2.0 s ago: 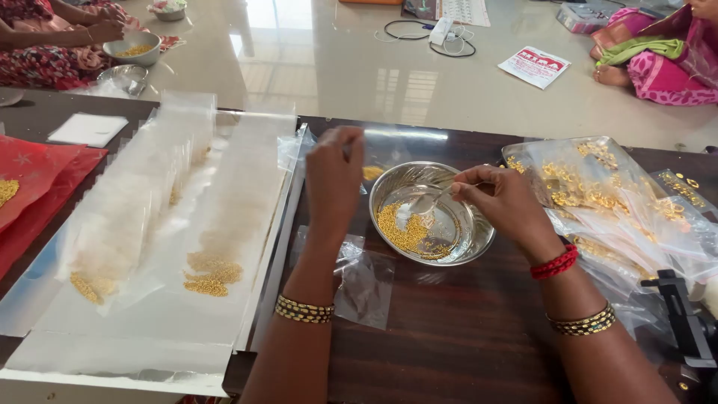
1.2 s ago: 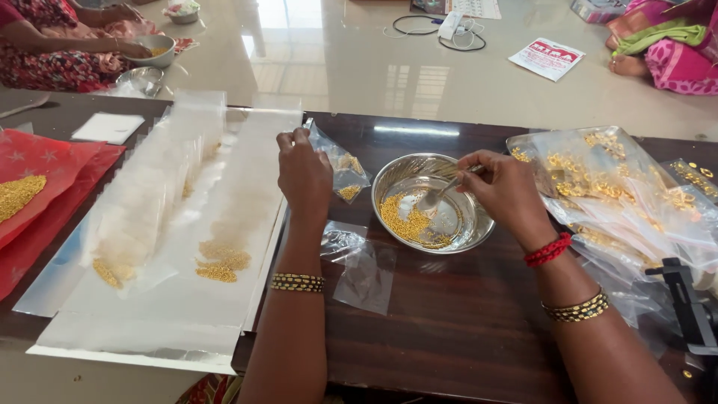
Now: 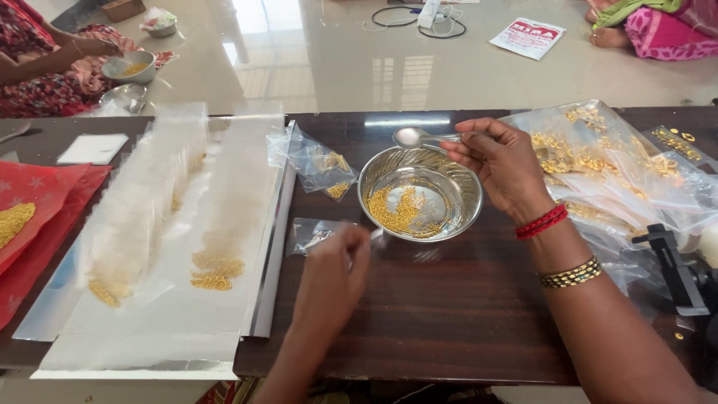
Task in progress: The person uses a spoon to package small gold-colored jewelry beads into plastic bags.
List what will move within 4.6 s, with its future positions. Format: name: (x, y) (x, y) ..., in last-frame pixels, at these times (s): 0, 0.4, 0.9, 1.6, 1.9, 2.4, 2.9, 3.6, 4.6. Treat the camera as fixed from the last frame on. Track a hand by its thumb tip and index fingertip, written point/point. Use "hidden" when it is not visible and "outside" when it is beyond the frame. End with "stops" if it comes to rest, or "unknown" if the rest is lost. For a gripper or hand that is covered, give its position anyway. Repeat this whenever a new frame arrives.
small metal spoon: (432, 138) hidden hidden (404, 173) (399, 186) (419, 150) (420, 150) hidden hidden
small clear plastic bag: (366, 242) (432, 165) (419, 159) (409, 173) (403, 172) (413, 169) (420, 170) stops
left hand: (365, 244)/(362, 241) (408, 149)/(407, 134) (419, 154)/(407, 136) (404, 147)/(399, 140) (401, 143)/(393, 135) (416, 154)/(406, 136) (427, 165)/(417, 143) (419, 148)/(410, 137) (412, 155)/(413, 147)
right hand: (469, 133)/(460, 130) (461, 130)/(439, 134) (440, 152)/(434, 152) (414, 184)/(411, 178) (414, 190)/(413, 189) (427, 162)/(423, 147) (432, 160)/(424, 153) (437, 161)/(437, 159) (423, 158)/(423, 152)

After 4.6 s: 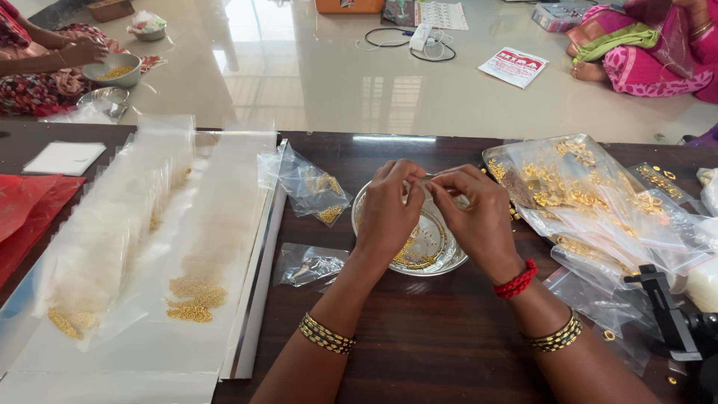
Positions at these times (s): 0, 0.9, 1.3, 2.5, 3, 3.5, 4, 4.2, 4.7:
small metal spoon: hidden hidden (449, 184) (424, 213) (423, 208) (425, 209) (417, 222) (418, 222) (421, 209)
small clear plastic bag: (426, 198) (423, 195) (384, 181) (377, 174) stops
left hand: (418, 182)/(419, 174) (409, 180)/(415, 177) (370, 162)/(383, 162) (359, 152)/(371, 152) stops
right hand: (431, 187)/(431, 180) (430, 185)/(428, 179) (461, 179)/(452, 168) (436, 203)/(430, 202) (428, 211)/(413, 206) (444, 199)/(438, 202) (429, 210)/(423, 214) (430, 208)/(424, 212) (445, 189)/(437, 192)

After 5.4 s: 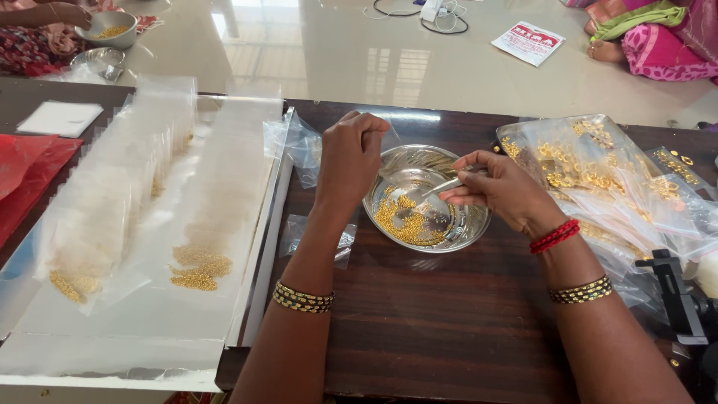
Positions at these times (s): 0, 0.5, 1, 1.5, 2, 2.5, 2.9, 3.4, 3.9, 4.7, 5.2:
small metal spoon: (436, 190) (428, 201) (425, 200) (451, 162) (436, 184) (434, 189) (462, 150) stops
small clear plastic bag: (390, 150) (391, 151) (390, 150) (394, 157) (390, 151) (390, 150) (400, 168) (412, 187) stops
left hand: (373, 129)/(385, 126) (374, 129)/(387, 128) (374, 128)/(386, 127) (381, 136)/(393, 136) (375, 133)/(387, 130) (375, 132)/(388, 131) (392, 149)/(400, 148) (405, 166)/(408, 164) stops
right hand: (462, 170)/(455, 169) (440, 189)/(432, 193) (448, 184)/(439, 184) (483, 151)/(481, 148) (464, 167)/(457, 166) (464, 170)/(456, 169) (499, 138)/(496, 134) (498, 134)/(496, 129) (493, 138)/(492, 129) stops

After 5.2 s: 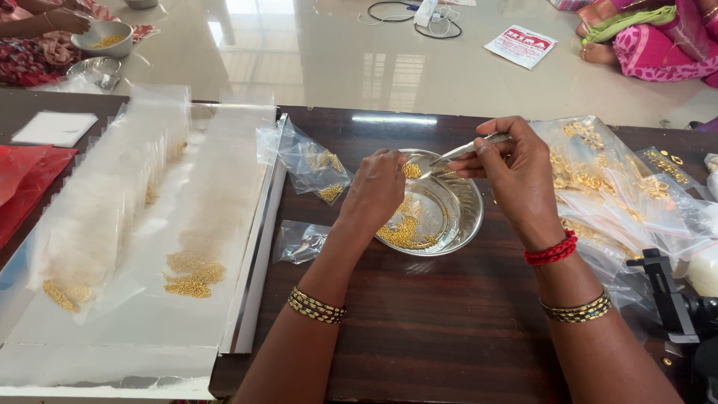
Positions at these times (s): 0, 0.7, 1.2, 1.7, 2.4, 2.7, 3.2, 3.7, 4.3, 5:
small metal spoon: (451, 155) (451, 156) (450, 157) (449, 157) (449, 156) (448, 156) (447, 154) (452, 148) (432, 195) (426, 198)
small clear plastic bag: (406, 190) (408, 191) (409, 192) (409, 192) (408, 191) (407, 190) (407, 190) (404, 186) (398, 173) (399, 171)
left hand: (403, 169)/(404, 162) (402, 171)/(406, 161) (402, 171)/(407, 158) (404, 170)/(407, 157) (403, 172)/(407, 155) (402, 171)/(407, 157) (400, 170)/(406, 155) (397, 168)/(399, 158) (383, 158)/(388, 142) (385, 158)/(390, 143)
right hand: (480, 141)/(479, 131) (475, 144)/(476, 133) (473, 144)/(473, 134) (474, 144)/(476, 133) (473, 143)/(474, 133) (471, 145)/(473, 133) (472, 143)/(472, 134) (478, 140)/(482, 125) (446, 175)/(445, 159) (442, 177)/(435, 169)

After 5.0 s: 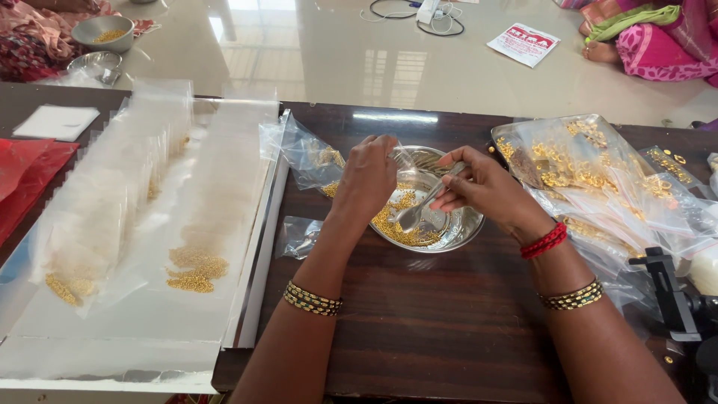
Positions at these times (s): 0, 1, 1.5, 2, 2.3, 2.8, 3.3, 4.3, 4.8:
small metal spoon: (430, 198) (463, 145) (455, 149) (456, 149) (452, 150) (456, 147) (460, 143) (417, 200) (401, 212)
small clear plastic bag: (403, 169) (409, 183) (411, 183) (411, 183) (410, 183) (410, 182) (407, 179) (384, 159) (402, 176)
left hand: (388, 157)/(394, 142) (402, 166)/(405, 154) (403, 167)/(405, 156) (403, 166)/(404, 156) (402, 166)/(405, 156) (403, 166)/(403, 156) (398, 162)/(402, 152) (362, 134)/(368, 131) (390, 144)/(396, 140)
right hand: (446, 176)/(439, 168) (502, 129)/(503, 117) (489, 135)/(493, 120) (489, 134)/(493, 119) (485, 136)/(487, 123) (487, 134)/(490, 121) (499, 128)/(499, 118) (444, 186)/(444, 181) (414, 194)/(420, 170)

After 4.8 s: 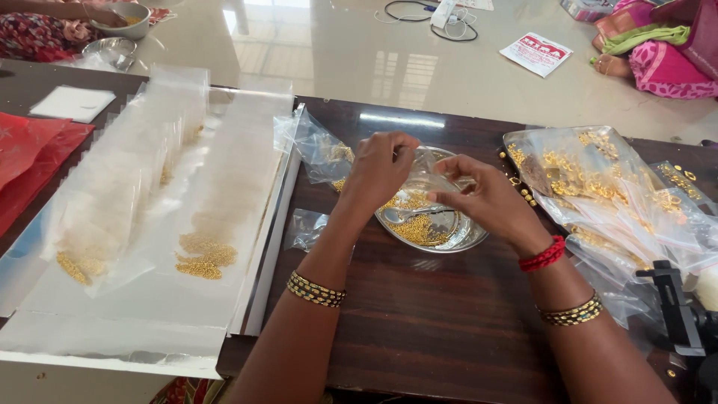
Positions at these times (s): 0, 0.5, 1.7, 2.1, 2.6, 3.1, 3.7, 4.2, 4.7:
small clear plastic bag: (418, 177) (440, 155) (441, 159) (443, 155) (434, 156) (346, 145) (336, 187) (335, 192) (328, 195)
left hand: (409, 145)/(415, 141) (439, 159)/(423, 134) (430, 144)/(432, 146) (433, 138)/(436, 139) (421, 131)/(423, 137) (337, 119)/(336, 114) (315, 129)/(303, 107) (321, 122)/(317, 123) (339, 167)/(320, 160)
right hand: (430, 196)/(437, 172) (464, 163)/(459, 161) (439, 194)/(436, 189) (427, 188)/(423, 173) (424, 193)/(428, 183) (425, 197)/(420, 183) (397, 218)/(386, 208) (342, 294)/(332, 262) (345, 293)/(335, 260)

